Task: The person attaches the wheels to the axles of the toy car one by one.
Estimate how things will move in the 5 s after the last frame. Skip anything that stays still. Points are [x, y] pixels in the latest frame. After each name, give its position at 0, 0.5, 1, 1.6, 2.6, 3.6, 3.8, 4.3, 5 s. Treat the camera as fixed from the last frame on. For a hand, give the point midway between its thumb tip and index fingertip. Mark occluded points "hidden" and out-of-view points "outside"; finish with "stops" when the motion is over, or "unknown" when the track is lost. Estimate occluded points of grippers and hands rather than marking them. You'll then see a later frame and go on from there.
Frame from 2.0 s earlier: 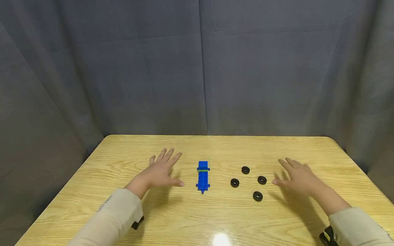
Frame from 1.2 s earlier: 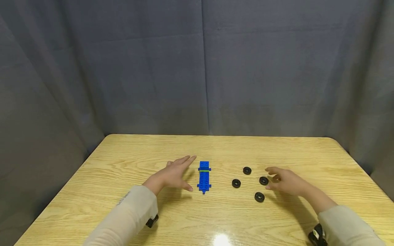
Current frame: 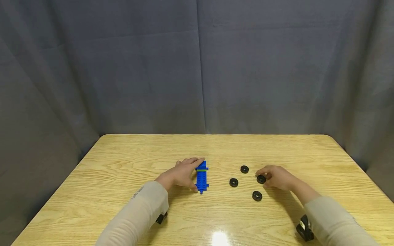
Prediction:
blue toy car chassis: [202, 177] [202, 177] [203, 178] [202, 178] [204, 178] [210, 179] [211, 178] [212, 178] [214, 180]
black toy wheel: [261, 179] [261, 179] [261, 178] [262, 177] [251, 177] [232, 182] [228, 184] [227, 186] [227, 187]
left hand: [202, 171] [204, 171] [205, 172] [203, 172] [206, 172] [210, 173] [211, 172] [213, 172] [215, 172]
right hand: [256, 177] [255, 177] [256, 178] [256, 175] [246, 174] [228, 180] [225, 180] stops

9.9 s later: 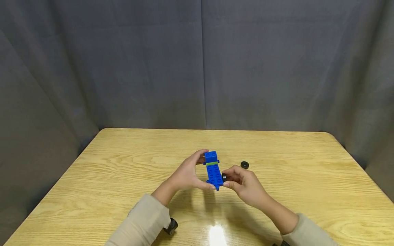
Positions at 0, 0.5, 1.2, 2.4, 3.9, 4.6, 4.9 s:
blue toy car chassis: [214, 170] [213, 168] [210, 168] [205, 172] [203, 171] [205, 171] [209, 174]
black toy wheel: [224, 178] [223, 176] [221, 176] [215, 181] [213, 180] [217, 181] [219, 184]
black toy wheel: [258, 190] [258, 190] [258, 190] [258, 190] [257, 191] [254, 188] [248, 184]
left hand: [212, 164] [212, 162] [210, 162] [205, 166] [204, 165] [205, 165] [208, 168]
right hand: [222, 176] [220, 172] [229, 175] [251, 180] [252, 190] [247, 185] [243, 180]

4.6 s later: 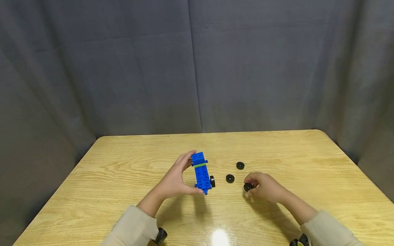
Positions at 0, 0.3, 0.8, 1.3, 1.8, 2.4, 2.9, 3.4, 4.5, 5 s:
blue toy car chassis: [201, 172] [205, 176] [205, 176] [207, 179] [210, 181] [212, 184] [214, 186] stops
black toy wheel: [212, 182] [215, 185] [215, 185] [217, 189] [221, 192] [222, 195] [224, 197] [226, 198] stops
black toy wheel: [248, 187] [243, 183] [235, 178] [231, 175] [226, 173] stops
left hand: [201, 167] [204, 169] [204, 170] [206, 172] [208, 174] [210, 176] [212, 178] stops
right hand: [243, 185] [238, 180] [231, 176] [228, 173] [223, 171] [221, 170] [222, 171] stops

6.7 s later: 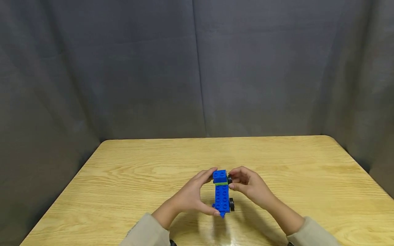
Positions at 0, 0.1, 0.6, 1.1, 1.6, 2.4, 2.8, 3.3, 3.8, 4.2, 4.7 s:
blue toy car chassis: [222, 193] [222, 193] [223, 193] [221, 191] [218, 190] [215, 186] stops
black toy wheel: [231, 204] [233, 205] [233, 205] [232, 202] [228, 201] [225, 197] [226, 198] [225, 198] [224, 198] stops
black toy wheel: [230, 180] [231, 180] [231, 181] [230, 179] [226, 178] [223, 174] [225, 176] [224, 176] [222, 177] stops
left hand: [219, 184] [219, 184] [221, 184] [219, 183] [215, 182] [213, 179] stops
right hand: [227, 176] [228, 176] [230, 177] [230, 176] [236, 172] [243, 167] [246, 166] [247, 166] [245, 166] [243, 167] [242, 170]

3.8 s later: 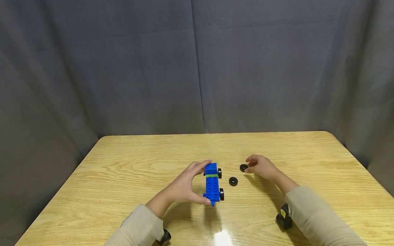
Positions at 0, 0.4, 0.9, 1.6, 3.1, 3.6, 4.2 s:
black toy wheel: [222, 194] [222, 192] [220, 192] [218, 190] [216, 188] [217, 186] [220, 188]
black toy wheel: [220, 173] [219, 171] [217, 172] [214, 171] [210, 172] stops
left hand: [212, 177] [211, 175] [210, 176] [210, 176] [205, 166] [202, 164] [204, 168]
right hand: [243, 162] [241, 163] [240, 166] [241, 166] [245, 166] [243, 167] [242, 171]

